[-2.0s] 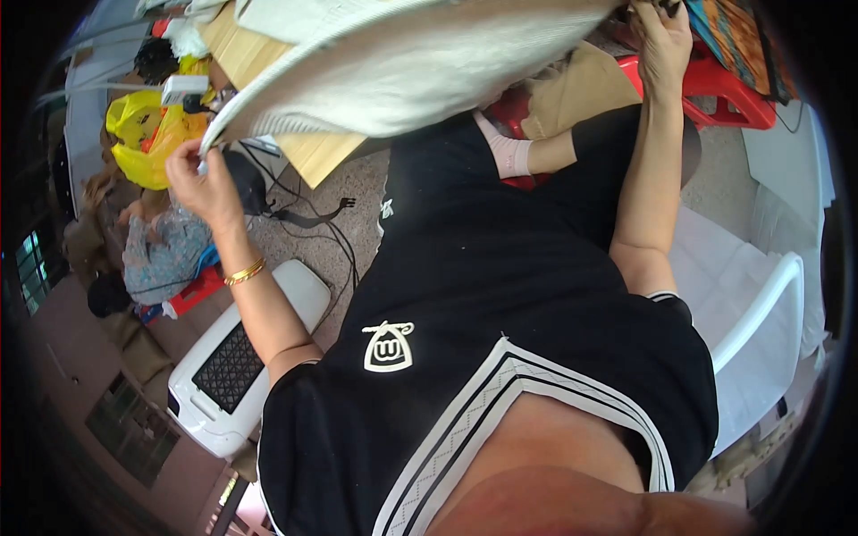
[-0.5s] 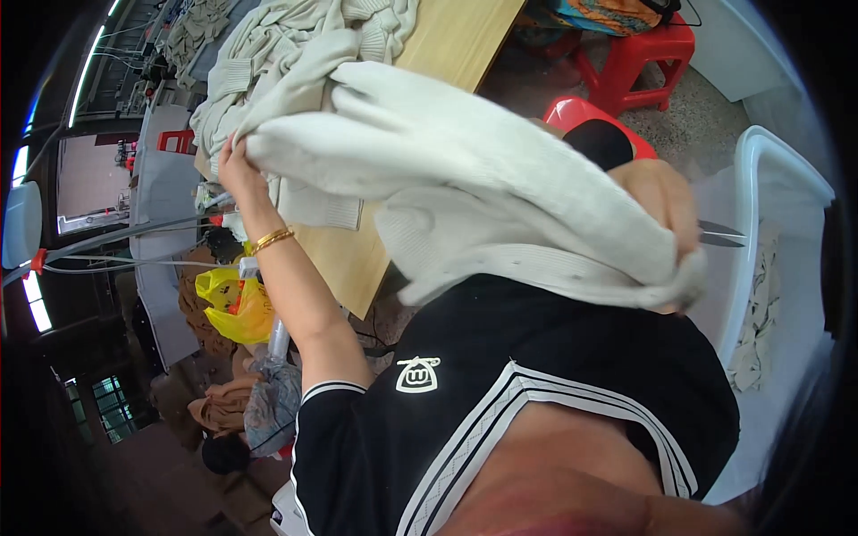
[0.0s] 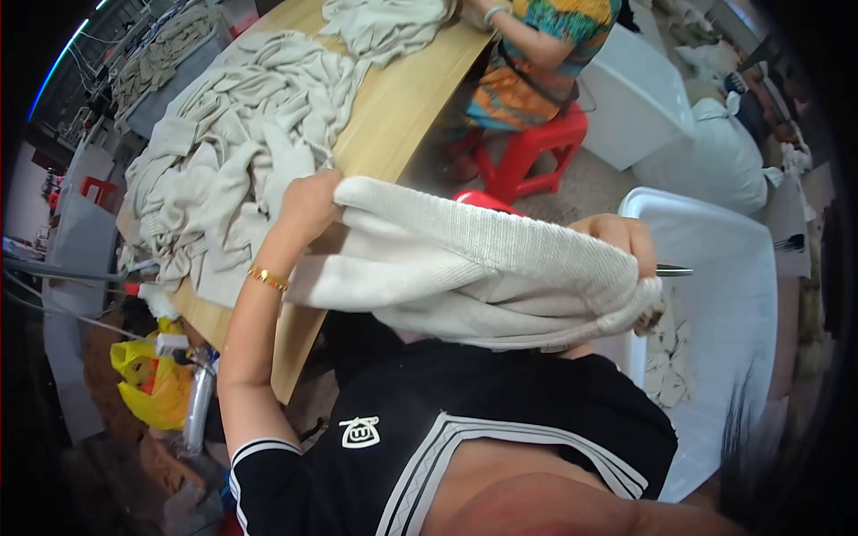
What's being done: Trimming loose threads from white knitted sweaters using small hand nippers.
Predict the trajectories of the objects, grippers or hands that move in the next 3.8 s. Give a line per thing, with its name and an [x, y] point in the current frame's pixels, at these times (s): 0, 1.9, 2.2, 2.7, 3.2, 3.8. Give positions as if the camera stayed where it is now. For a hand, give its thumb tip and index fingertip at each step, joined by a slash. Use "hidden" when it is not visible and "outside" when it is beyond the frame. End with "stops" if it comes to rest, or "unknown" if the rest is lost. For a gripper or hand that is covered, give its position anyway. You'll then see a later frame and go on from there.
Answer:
white knitted sweater: hidden [243, 137] [175, 250] [291, 285] [287, 278] [221, 263]
small metal thread nippers: [670, 271] [504, 232] [476, 236] [402, 270] [380, 287] hidden
left hand: [328, 198]/[338, 184] [100, 69]/[114, 49] [84, 192]/[77, 204] [360, 294]/[334, 247] [278, 281]/[256, 268] [95, 271]/[99, 244]
right hand: [651, 282]/[639, 279] [483, 238]/[485, 201] [454, 242]/[450, 207] [384, 283]/[371, 256] [360, 297]/[353, 291] [352, 339]/[342, 336]

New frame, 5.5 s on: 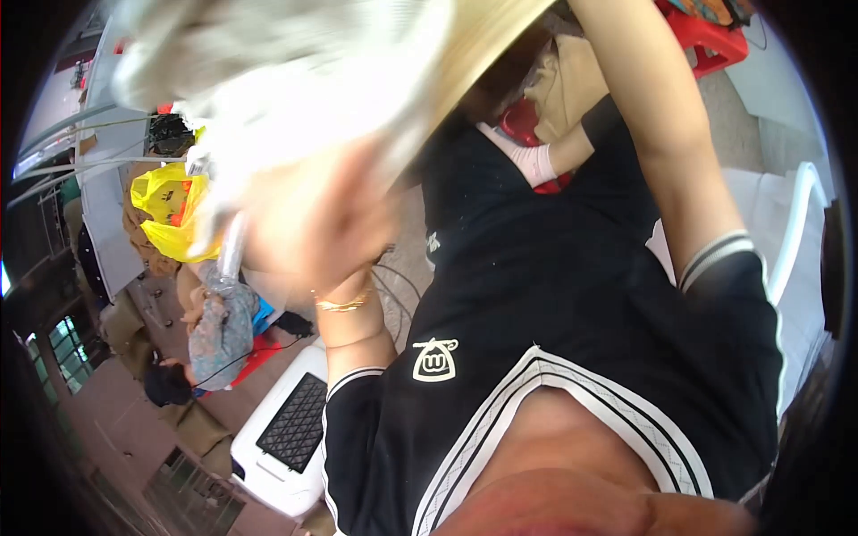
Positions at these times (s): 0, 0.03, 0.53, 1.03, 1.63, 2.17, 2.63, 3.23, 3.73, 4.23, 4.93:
white knitted sweater: [302, 74] [318, 66] [391, 110] [367, 95] [466, 46] [427, 80] [407, 79] [405, 115] [391, 115] [387, 99] [377, 104]
small metal thread nippers: hidden hidden hidden outside outside hidden outside [548, 18] [483, 56] [451, 51] [418, 67]
left hand: [345, 172]/[330, 164] [430, 137]/[422, 116] [330, 111]/[322, 103] [146, 76]/[146, 61] [503, 54]/[477, 7] [264, 48]/[271, 19] [249, 61]/[264, 47] [357, 108]/[367, 101] [352, 101]/[356, 109] [364, 102]/[346, 87] [403, 102]/[385, 81]
right hand: outside outside [500, 52]/[480, 25] [503, 10]/outside outside outside outside [528, 23]/[534, 29] [450, 79]/[453, 76] [450, 66]/[431, 31] [434, 76]/[404, 43]

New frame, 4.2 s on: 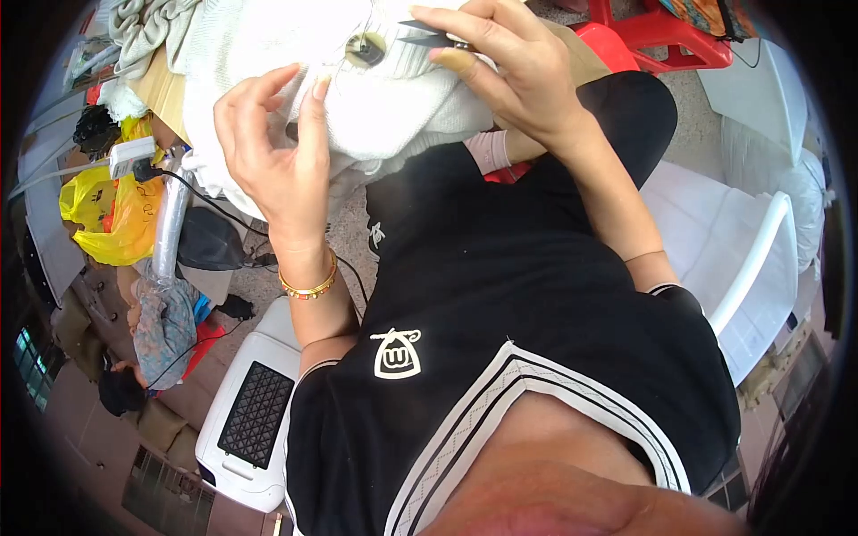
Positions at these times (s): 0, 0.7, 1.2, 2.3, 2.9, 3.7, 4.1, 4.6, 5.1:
white knitted sweater: [349, 87] [334, 91] [331, 102] [345, 84] [337, 82] [329, 119] [350, 120] [365, 91] [349, 85]
small metal thread nippers: [440, 38] [392, 49] [405, 47] [420, 40] [383, 34] [450, 48] outside [492, 10] [416, 59]
left hand: [318, 86]/[299, 69] [364, 87]/[346, 63] [355, 73]/[342, 50] [335, 40]/[333, 37] [339, 39]/[333, 33] [323, 150]/[298, 142] [269, 137]/[250, 92] [358, 55]/[336, 45] [339, 41]/[332, 33]
right hand: [432, 54]/[422, 11] [409, 61]/[379, 20] [402, 60]/[384, 10] [422, 53]/[418, 14] [416, 40]/[402, 12] [411, 59]/[417, 19] outside [456, 14]/outside [422, 69]/[413, 33]

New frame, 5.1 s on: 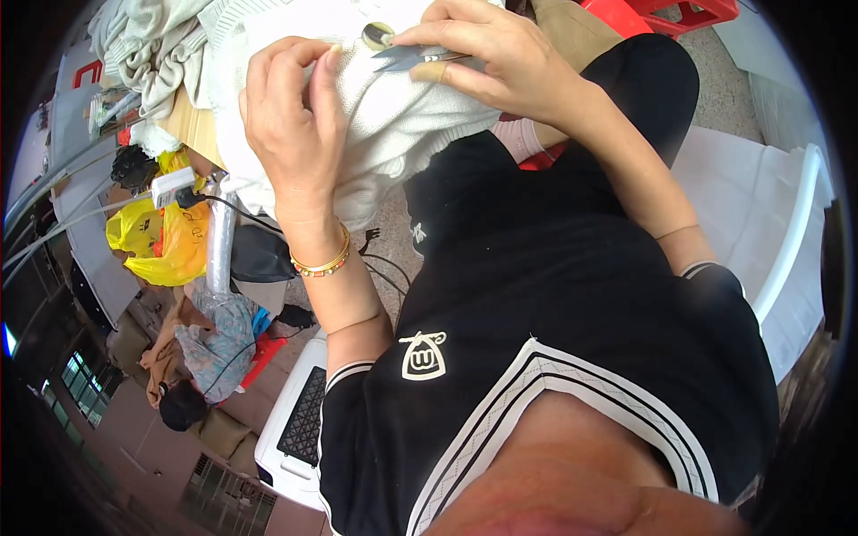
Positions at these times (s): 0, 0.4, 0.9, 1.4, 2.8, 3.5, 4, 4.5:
white knitted sweater: [355, 94] [362, 96] [358, 96] [351, 90] [371, 79] [356, 65] [350, 64] [366, 56]
small metal thread nippers: [413, 58] [421, 61] [418, 56] [395, 30] [353, 55] [381, 55] stops
left hand: [337, 55]/[329, 49] [359, 52]/[353, 46] [346, 53]/[341, 47] [333, 51]/[331, 46] [306, 56]/[307, 55] [295, 83]/[297, 76] [299, 78]/[308, 73] [314, 49]/[309, 45]
right hand: [423, 66]/[403, 33] [430, 70]/[410, 40] [424, 63]/[408, 32] [404, 43]/[383, 21] [379, 67]/[371, 50] [375, 85]/[369, 40] [384, 78]/[376, 42] [380, 74]/[373, 39]

